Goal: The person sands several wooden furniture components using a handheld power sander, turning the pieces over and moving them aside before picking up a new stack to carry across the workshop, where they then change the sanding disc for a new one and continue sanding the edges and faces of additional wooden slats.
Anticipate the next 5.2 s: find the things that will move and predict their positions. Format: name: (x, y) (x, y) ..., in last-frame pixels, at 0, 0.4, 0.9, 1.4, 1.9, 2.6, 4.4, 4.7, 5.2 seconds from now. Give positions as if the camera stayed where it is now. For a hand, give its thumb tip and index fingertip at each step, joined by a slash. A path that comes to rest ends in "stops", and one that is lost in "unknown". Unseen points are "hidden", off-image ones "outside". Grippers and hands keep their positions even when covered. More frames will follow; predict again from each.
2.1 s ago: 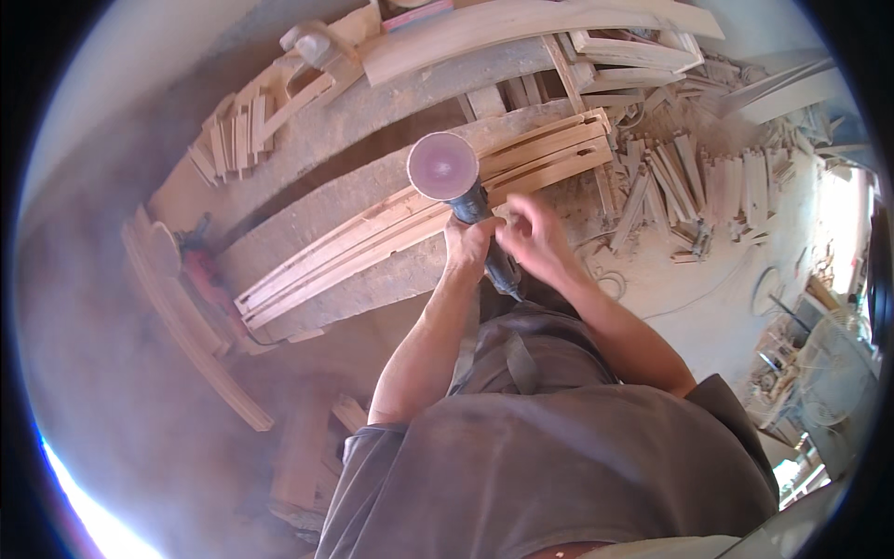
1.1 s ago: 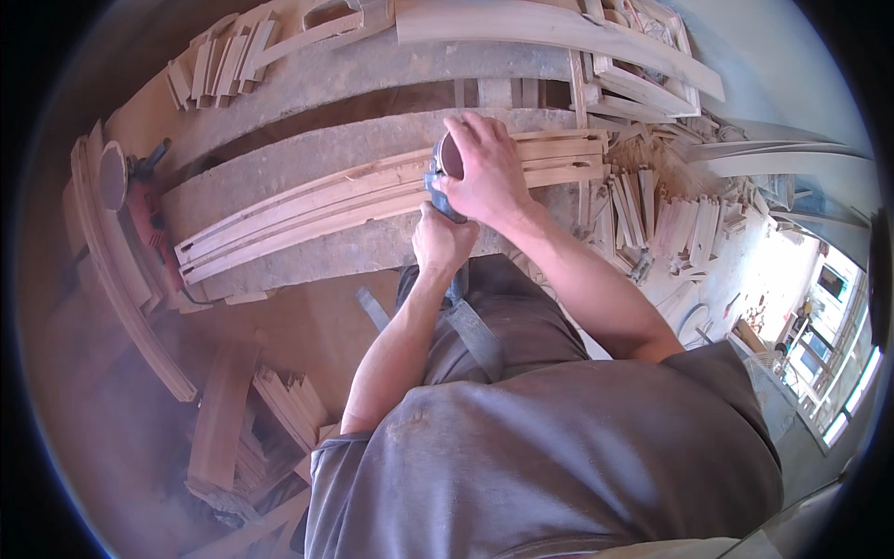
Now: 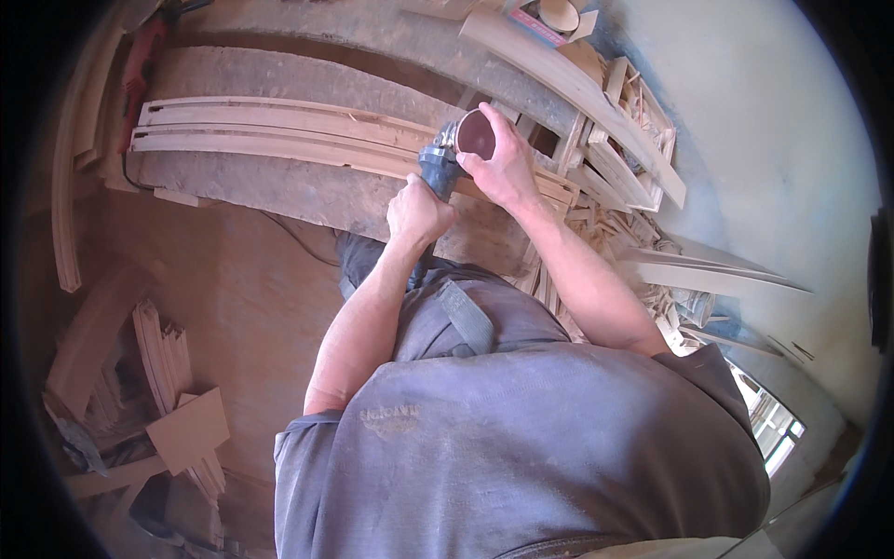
grey handheld power sander: (437, 175) (443, 171) (447, 167) (446, 167) (447, 168) (440, 171) (363, 199) stops
left hand: (440, 206)/(420, 193) (443, 203)/(423, 191) (447, 200)/(429, 188) (446, 202)/(428, 188) (442, 203)/(426, 189) (443, 203)/(420, 190) (388, 212)/(378, 200) stops
right hand: (463, 154)/(484, 105) (470, 153)/(492, 103) (481, 143)/(491, 102) (480, 111)/(482, 128) (481, 124)/(480, 124) (481, 139)/(489, 138) (543, 27)/(551, 17) stops

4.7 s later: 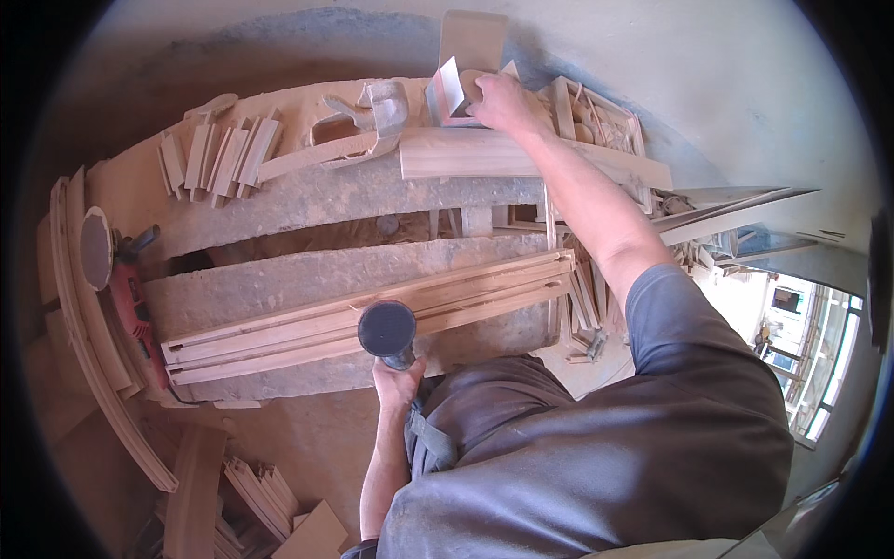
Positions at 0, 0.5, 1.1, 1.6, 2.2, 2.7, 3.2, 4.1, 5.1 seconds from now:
grey handheld power sander: (395, 355) (396, 353) (395, 345) (392, 338) (396, 322) (399, 324) (398, 323) (454, 371) (426, 401)
fresh dark red sanding disc: hidden hidden (487, 81) (505, 67) (458, 196) (384, 302) (380, 303) (363, 372) (363, 366)
left hand: (421, 357)/(408, 352) (423, 356)/(412, 352) (422, 353)/(408, 346) (420, 348)/(404, 337) (420, 340)/(403, 331) (424, 337)/(406, 329) (424, 336)/(408, 328) (392, 423)/(404, 378) (352, 372)/(356, 366)
right hand: (472, 110)/(477, 87) (473, 109)/(476, 87) (503, 73)/(501, 72) (519, 78)/(516, 78) (476, 188)/(474, 189) (406, 295)/(411, 298) (400, 297)/(411, 299) (488, 423)/(463, 394) (452, 444)/(455, 417)

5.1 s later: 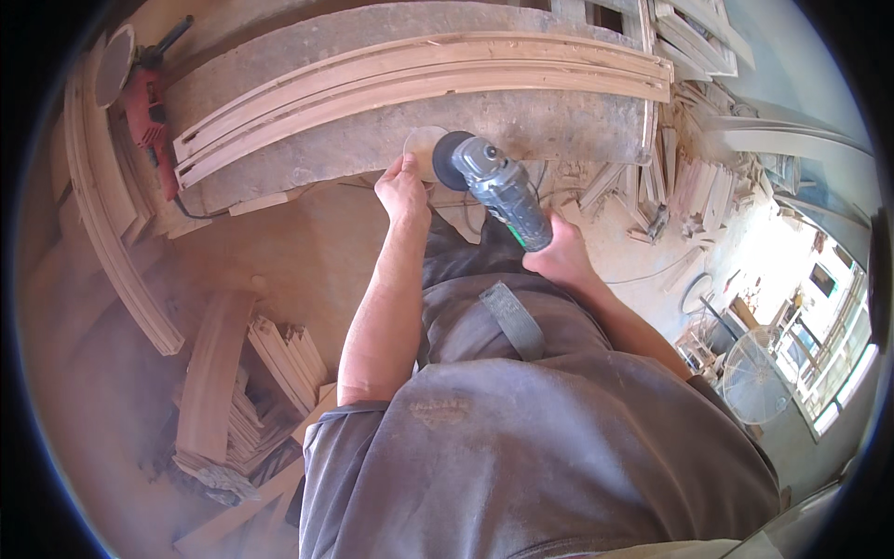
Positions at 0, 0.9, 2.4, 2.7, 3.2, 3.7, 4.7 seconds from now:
grey handheld power sander: (503, 193) (478, 182) (480, 180) (482, 179) (528, 207) (568, 228) (655, 206)
fresh dark red sanding disc: (425, 151) (426, 151) (449, 145) (453, 144) (506, 172) (548, 187) (634, 142)
long grooved wooden slat: (412, 88) (412, 88) (412, 88) (412, 88) (466, 81) (458, 72) (406, 95)
left hand: (411, 156)/(416, 153) (426, 169)/(429, 162) (372, 183)/(371, 180) (354, 139)/(335, 121) (435, 78)/(474, 38) (461, 83)/(494, 50) (655, 216)/(634, 213)
right hand: (532, 253)/(536, 220) (504, 237)/(513, 209) (516, 221)/(522, 195) (516, 225)/(523, 202) (553, 259)/(559, 235) (574, 280)/(581, 258) (661, 268)/(631, 240)

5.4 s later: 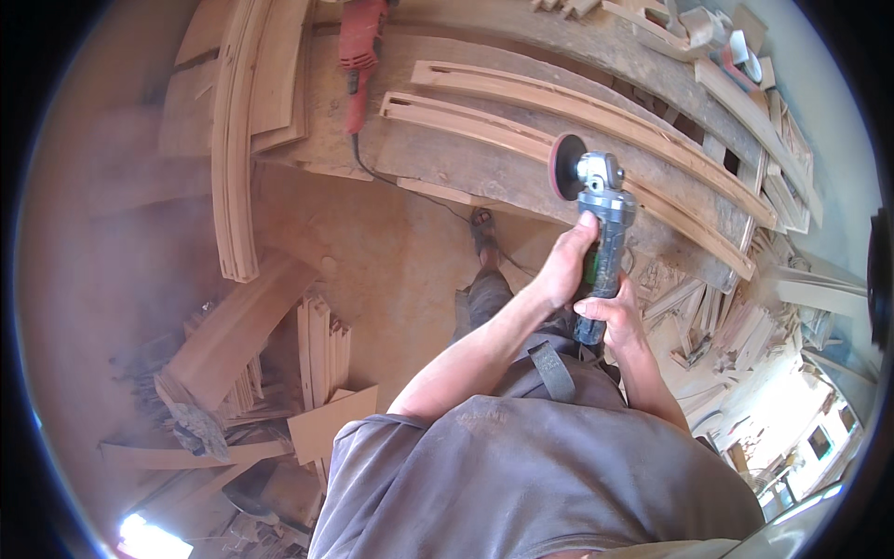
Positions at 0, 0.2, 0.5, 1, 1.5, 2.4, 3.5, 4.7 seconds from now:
grey handheld power sander: (603, 231) (570, 211) (570, 213) (492, 189) (435, 171) (512, 194) (700, 279) (721, 306)
fresh dark red sanding disc: (559, 166) (522, 148) (529, 156) (461, 150) (414, 136) (502, 151) (710, 247) (731, 277)
long grooved wooden slat: (542, 148) (542, 148) (618, 181) (577, 191) stops
left hand: (585, 217)/(613, 235) (503, 201)/(513, 209) (398, 124)/(379, 94) (508, 215)/(508, 214) (468, 189)/(473, 189) (545, 213)/(543, 219) (712, 308)/(705, 305) (726, 331)/(718, 331)
right hand: (581, 305)/(586, 270) (552, 287)/(562, 253) (550, 278)/(564, 250) (501, 260)/(522, 231) (460, 250)/(467, 228) (522, 275)/(530, 248) (680, 333)/(680, 315) (699, 350)/(697, 338)

